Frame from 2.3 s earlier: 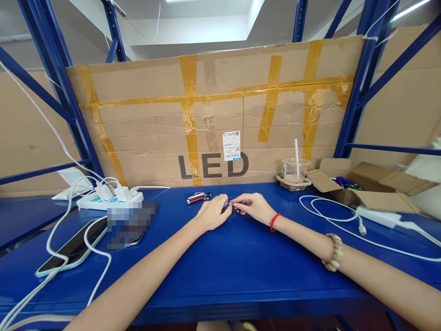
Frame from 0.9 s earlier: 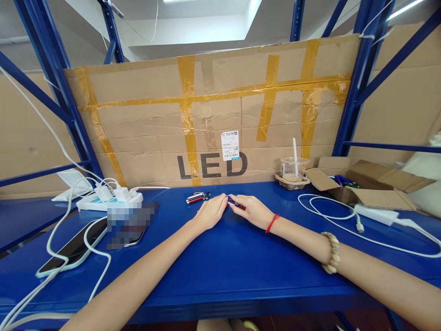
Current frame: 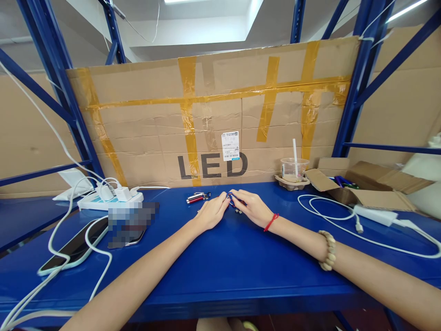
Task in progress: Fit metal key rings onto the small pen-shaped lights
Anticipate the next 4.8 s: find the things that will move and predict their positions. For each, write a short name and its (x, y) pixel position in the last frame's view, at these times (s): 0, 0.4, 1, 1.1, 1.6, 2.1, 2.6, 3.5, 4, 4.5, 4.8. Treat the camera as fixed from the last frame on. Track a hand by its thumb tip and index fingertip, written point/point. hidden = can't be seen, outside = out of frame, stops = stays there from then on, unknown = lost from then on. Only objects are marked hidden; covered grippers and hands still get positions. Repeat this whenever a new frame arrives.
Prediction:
bunch of red and blue metal key clips: (233, 199) (233, 195) (233, 196) (233, 196) (234, 195) (234, 194) (233, 195) (232, 195) (234, 198) (242, 202) (244, 201)
left hand: (229, 200)/(226, 205) (233, 200)/(234, 204) (236, 201)/(233, 209) (235, 201)/(232, 209) (235, 198)/(232, 208) (233, 197)/(232, 206) (236, 199)/(234, 205) (234, 196)/(234, 205) (237, 202)/(231, 211) (231, 206)/(228, 210) (220, 201)/(218, 199)
right hand: (234, 199)/(228, 196) (235, 197)/(228, 192) (235, 197)/(229, 195) (235, 197)/(228, 195) (235, 195)/(228, 192) (235, 194)/(229, 191) (234, 196)/(227, 192) (233, 195)/(227, 195) (232, 194)/(227, 192) (240, 198)/(238, 205) (240, 200)/(236, 197)

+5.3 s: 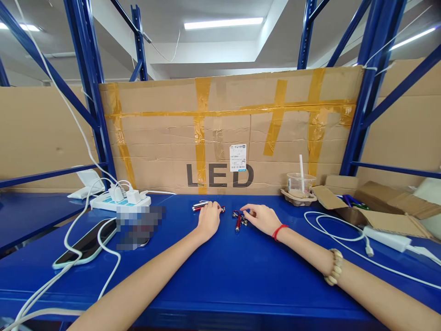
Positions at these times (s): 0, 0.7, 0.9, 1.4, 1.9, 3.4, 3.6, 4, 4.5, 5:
bunch of red and blue metal key clips: (247, 212) (242, 214) (240, 213) (240, 211) (239, 213) (240, 215) (240, 216) (240, 217) (239, 209) (237, 205)
left hand: (220, 207)/(219, 209) (227, 210)/(224, 211) (231, 207)/(227, 211) (232, 206)/(227, 214) (231, 205)/(226, 214) (231, 206)/(229, 216) (231, 207)/(230, 217) (232, 208)/(231, 218) (234, 208)/(231, 216) (235, 210)/(233, 219)
right hand: (246, 211)/(241, 212) (243, 213)/(239, 213) (238, 215)/(236, 213) (237, 209)/(234, 215) (236, 214)/(230, 210) (236, 216)/(230, 211) (235, 218)/(234, 221) (234, 218)/(235, 224) (238, 210)/(235, 215) (240, 208)/(233, 208)

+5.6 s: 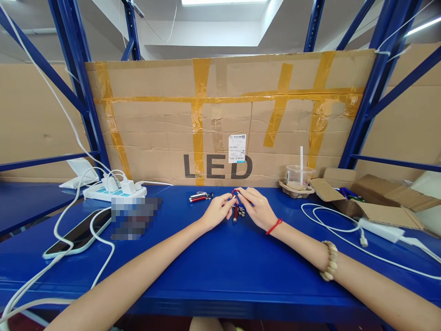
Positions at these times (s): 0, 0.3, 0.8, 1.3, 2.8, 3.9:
bunch of red and blue metal key clips: (236, 193) (237, 191) (247, 201) (246, 204) (241, 206) (242, 206)
left hand: (237, 199)/(237, 206) (238, 201)/(233, 212) (233, 205)/(224, 209) (227, 205)/(221, 204) stops
right hand: (241, 196)/(233, 192) (242, 194)/(235, 190) (251, 198)/(243, 196) (247, 202)/(242, 203) (240, 207)/(237, 207) (240, 208)/(235, 204)

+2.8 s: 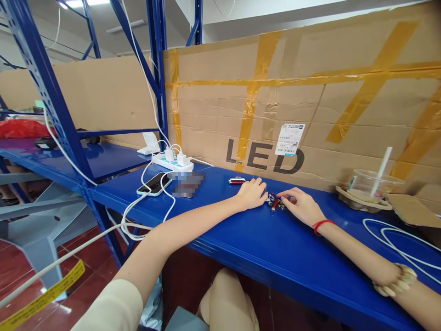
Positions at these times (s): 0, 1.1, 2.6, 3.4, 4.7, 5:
bunch of red and blue metal key clips: (283, 198) (283, 198) (283, 197) hidden (283, 195) (287, 189)
left hand: (268, 192)/(263, 190) (266, 192)/(261, 192) (257, 183)/(252, 183) (282, 194)/(285, 187) (272, 190)/(262, 196) (272, 191)/(266, 192)
right hand: (282, 198)/(277, 198) (281, 199)/(276, 195) (283, 197)/(276, 196) (278, 194)/(273, 191) (285, 193)/(278, 193) (288, 192)/(283, 188)

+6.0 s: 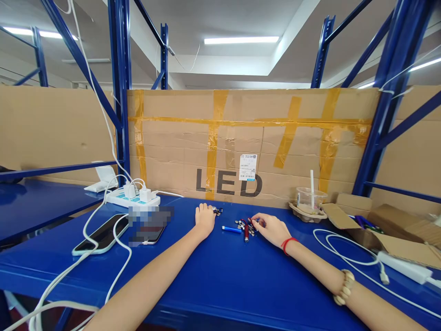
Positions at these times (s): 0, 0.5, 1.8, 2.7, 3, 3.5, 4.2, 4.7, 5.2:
silver pen-shaped light: (207, 209) (207, 209) (207, 209) (207, 209) (207, 209) (225, 219) stops
black pen-shaped light: (224, 214) (230, 217) (230, 225) stops
left hand: (214, 212)/(210, 210) (230, 217)/(231, 216) (213, 211)/(212, 207) (226, 210)/(232, 212) (218, 205)/(221, 204) (222, 209)/(223, 212) (217, 209)/(220, 210) (219, 208)/(223, 211) (227, 214)/(224, 218)

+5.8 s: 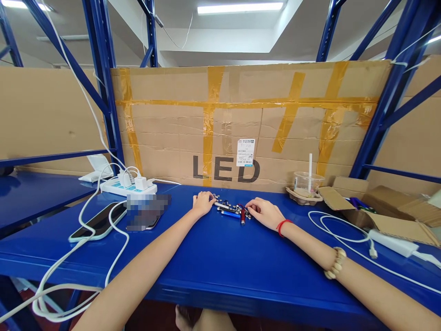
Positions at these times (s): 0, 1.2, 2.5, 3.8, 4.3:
bunch of red and blue metal key clips: (252, 208) (246, 200) (244, 201) (241, 195) (241, 200)
left hand: (215, 198)/(215, 200) (242, 193)/(238, 201) (244, 204)/(242, 203) (241, 195)/(241, 197) (239, 198)/(232, 208)
right hand: (250, 208)/(247, 210) (246, 204)/(243, 199) (248, 197)/(246, 195) (246, 199)/(243, 196) (244, 203)/(239, 197)

